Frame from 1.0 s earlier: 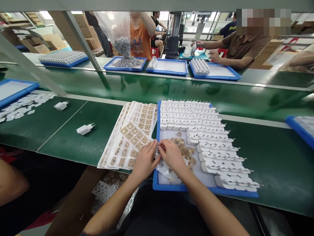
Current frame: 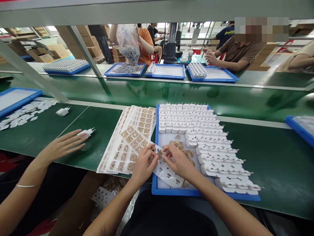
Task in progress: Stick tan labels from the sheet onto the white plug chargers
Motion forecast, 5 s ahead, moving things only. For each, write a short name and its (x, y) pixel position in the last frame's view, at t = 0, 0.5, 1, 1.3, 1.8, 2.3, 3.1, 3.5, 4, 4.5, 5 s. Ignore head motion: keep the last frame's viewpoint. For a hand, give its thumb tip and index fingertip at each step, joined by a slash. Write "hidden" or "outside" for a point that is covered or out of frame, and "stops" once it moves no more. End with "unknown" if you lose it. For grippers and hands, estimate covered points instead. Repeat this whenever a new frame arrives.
white plug charger: (191, 142) (191, 142) (191, 142) (191, 142) (191, 142) (193, 142) (183, 170) (179, 170) (179, 173) stops
tan label: hidden hidden hidden (170, 153) (193, 165) (192, 170) (191, 179) (186, 178) (181, 175) (180, 174) (178, 174)
left hand: (156, 155)/(156, 159) (160, 159)/(157, 158) (160, 155)/(160, 153) (169, 154)/(170, 154) (182, 154)/(184, 152) (188, 144)/(196, 143) (184, 179)/(182, 164) (180, 178)/(180, 162) (181, 181)/(182, 164) (179, 180)/(182, 164) (178, 179)/(181, 164)
right hand: (164, 156)/(163, 154) (163, 155)/(163, 157) (168, 146)/(168, 150) (172, 163)/(168, 158) (200, 168)/(197, 169) (217, 188)/(213, 189) (196, 179)/(195, 181) (190, 177)/(189, 177) (187, 172)/(186, 172) (185, 173)/(185, 173) (183, 170)/(183, 172)

